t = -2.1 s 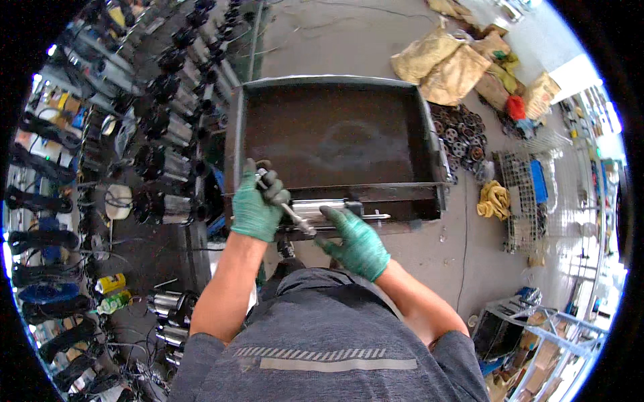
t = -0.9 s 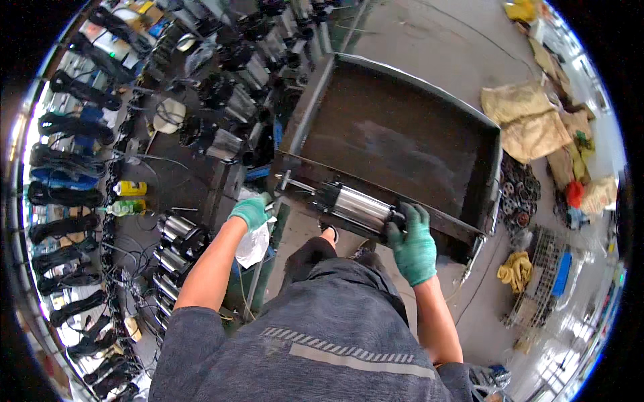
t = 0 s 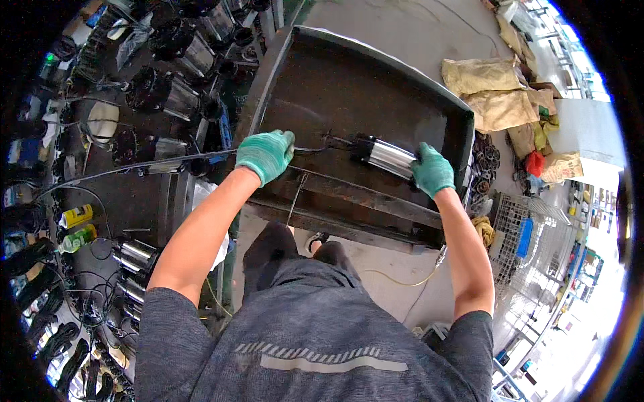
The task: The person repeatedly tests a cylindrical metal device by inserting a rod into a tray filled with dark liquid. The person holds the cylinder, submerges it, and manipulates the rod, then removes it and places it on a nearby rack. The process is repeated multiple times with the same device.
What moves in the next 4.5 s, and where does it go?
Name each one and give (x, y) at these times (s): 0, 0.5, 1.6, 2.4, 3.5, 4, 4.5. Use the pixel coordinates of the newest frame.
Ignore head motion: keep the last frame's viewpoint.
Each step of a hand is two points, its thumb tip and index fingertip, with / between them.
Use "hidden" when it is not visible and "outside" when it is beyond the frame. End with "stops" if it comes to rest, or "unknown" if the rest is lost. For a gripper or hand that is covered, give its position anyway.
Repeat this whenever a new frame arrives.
steel cylindrical pump with black ends and cable: (389, 158) (362, 144) (354, 142) stops
metal T-handle plug rod: (337, 141) (310, 128) stops
left hand: (290, 147)/(286, 143) (274, 139)/(267, 139) (267, 134)/(259, 134) stops
right hand: (416, 162)/(420, 150) (385, 148)/(392, 133) (433, 184)/(434, 190) stops

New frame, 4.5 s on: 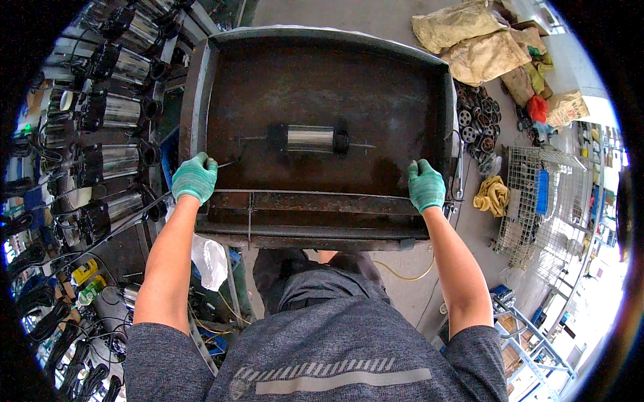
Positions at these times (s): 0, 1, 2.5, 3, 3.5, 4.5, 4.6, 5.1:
steel cylindrical pump with black ends and cable: (310, 139) (310, 139) (310, 139) (310, 139) (310, 139) (327, 141) (324, 141) (318, 148)
metal rod with valve tip: (362, 146) (362, 146) (362, 146) (362, 146) (362, 146) (361, 145) (358, 149) (352, 162)
left hand: (211, 159)/(206, 160) (211, 160)/(205, 162) (211, 160)/(206, 161) (211, 160)/(206, 161) (211, 160)/(206, 161) (335, 135)/(322, 131) (331, 139)/(315, 130) (306, 150)/(297, 147)

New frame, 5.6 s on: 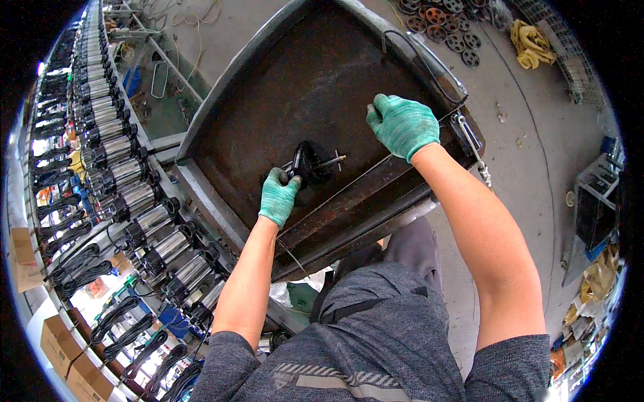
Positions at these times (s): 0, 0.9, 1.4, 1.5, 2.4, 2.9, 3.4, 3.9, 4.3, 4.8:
steel cylindrical pump with black ends and cable: (308, 164) (254, 221) (273, 293) (288, 285) (315, 251) (322, 239) stops
metal T-handle plug rod: hidden hidden (244, 318) (258, 311) (278, 260) (285, 257) (285, 255) (283, 258) (290, 247) (284, 258)
metal rod with valve tip: (333, 161) (277, 253) (309, 318) (330, 303) (320, 332) (315, 347) stops
left hand: (298, 179)/(288, 181) (247, 243)/(233, 250) (311, 273)/(293, 285) (330, 266)/(309, 271) (282, 279)/(265, 268) (277, 266)/(272, 259) (289, 267)/(277, 256) (271, 262)/(272, 254) (274, 248)/(283, 249) (268, 256)/(277, 250)
right hand: (374, 108)/(383, 110) (353, 131)/(357, 120) (359, 223)/(346, 214) (372, 217)/(361, 210) (331, 233)/(326, 221) (332, 224)/(330, 213) (333, 222)/(332, 211) (328, 223)/(326, 215) (334, 225)/(332, 215) (333, 226)/(328, 217)

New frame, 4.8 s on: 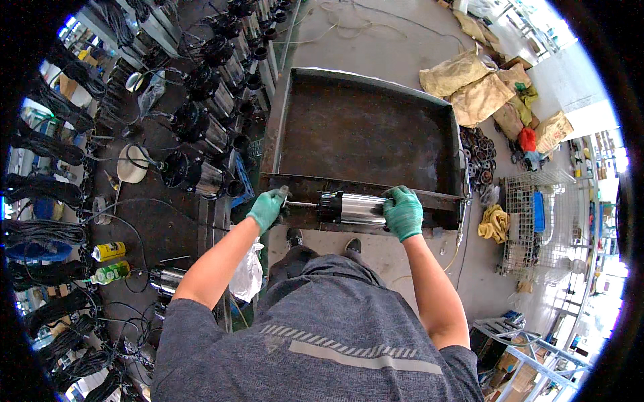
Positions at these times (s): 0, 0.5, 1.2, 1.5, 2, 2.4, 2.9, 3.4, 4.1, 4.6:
metal T-handle plug rod: (299, 204) (285, 191) (278, 183) stops
metal rod with valve tip: (433, 225) (433, 225) (433, 225) (429, 225) (426, 225) (438, 229) (441, 231) (443, 232) (432, 228) (471, 217)
left hand: (287, 191)/(290, 196) (275, 191)/(275, 192) (326, 226)/(322, 198) (324, 225)/(317, 196) (320, 223)/(313, 195) (321, 224)/(313, 195) (318, 223)/(312, 194) (320, 222)/(313, 194) (258, 225)/(244, 220) (287, 216)/(285, 221)
right hand: (388, 200)/(388, 194) (388, 201)/(389, 195) (413, 197)/(415, 194) (402, 223)/(403, 223) (398, 217)/(399, 216) (399, 216)/(400, 224) (399, 213)/(399, 221) (403, 225)/(393, 209) (402, 216)/(398, 210) (440, 215)/(440, 216)

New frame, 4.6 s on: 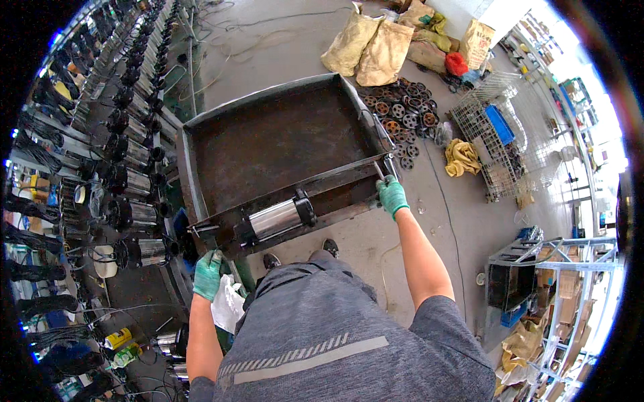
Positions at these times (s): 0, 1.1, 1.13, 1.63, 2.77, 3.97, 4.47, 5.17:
steel cylindrical pump with black ends and cable: (274, 220) (325, 195) (324, 195) (287, 210) (320, 195) (165, 309) stops
steel cylindrical pump with black ends and cable: (147, 251) (147, 251) (147, 251) (147, 251) (147, 251) (147, 251) (140, 251) (225, 242)
left hand: (219, 253)/(224, 257) (275, 225)/(277, 234) (276, 225)/(278, 233) (194, 237)/(206, 243) (252, 245)/(250, 242) (130, 324)/(130, 325) (112, 251)/(114, 241) (140, 265)/(163, 262)
right hand: (376, 182)/(379, 183) (353, 191)/(354, 187) (352, 191)/(354, 187) (330, 195)/(334, 184) (342, 185)/(340, 174) (166, 308)/(167, 303) (252, 238)/(255, 240) (259, 234)/(253, 226)

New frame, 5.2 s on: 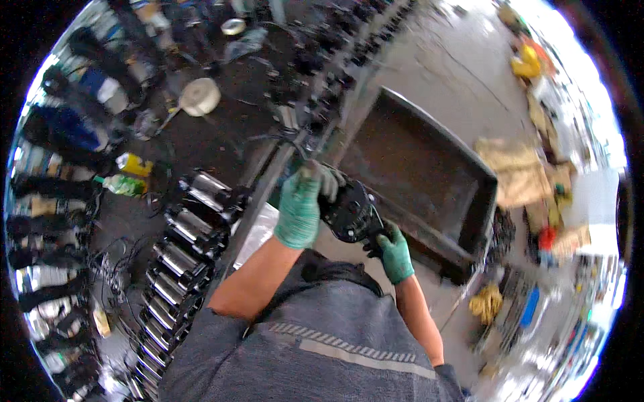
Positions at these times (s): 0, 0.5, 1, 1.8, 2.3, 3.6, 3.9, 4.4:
steel cylindrical pump with black ends and cable: (351, 212) (388, 234) (383, 228) (373, 220) (371, 220) (372, 221) stops
metal rod with valve tip: hidden hidden hidden (461, 275) (412, 252) (403, 247) (413, 252) (408, 251)
left hand: (313, 167)/(326, 187) (341, 195)/(338, 210) (359, 215)/(346, 200) (363, 225)/(347, 204) (361, 223)/(344, 201) (360, 224)/(345, 204) (364, 226)/(347, 205) (365, 226)/(348, 206)
right hand: (380, 234)/(377, 222) (421, 246)/(425, 240) (421, 245)/(429, 238) (459, 275)/(455, 278) (416, 259)/(418, 254) (415, 243)/(415, 242) (423, 251)/(417, 256) (418, 249)/(416, 244)

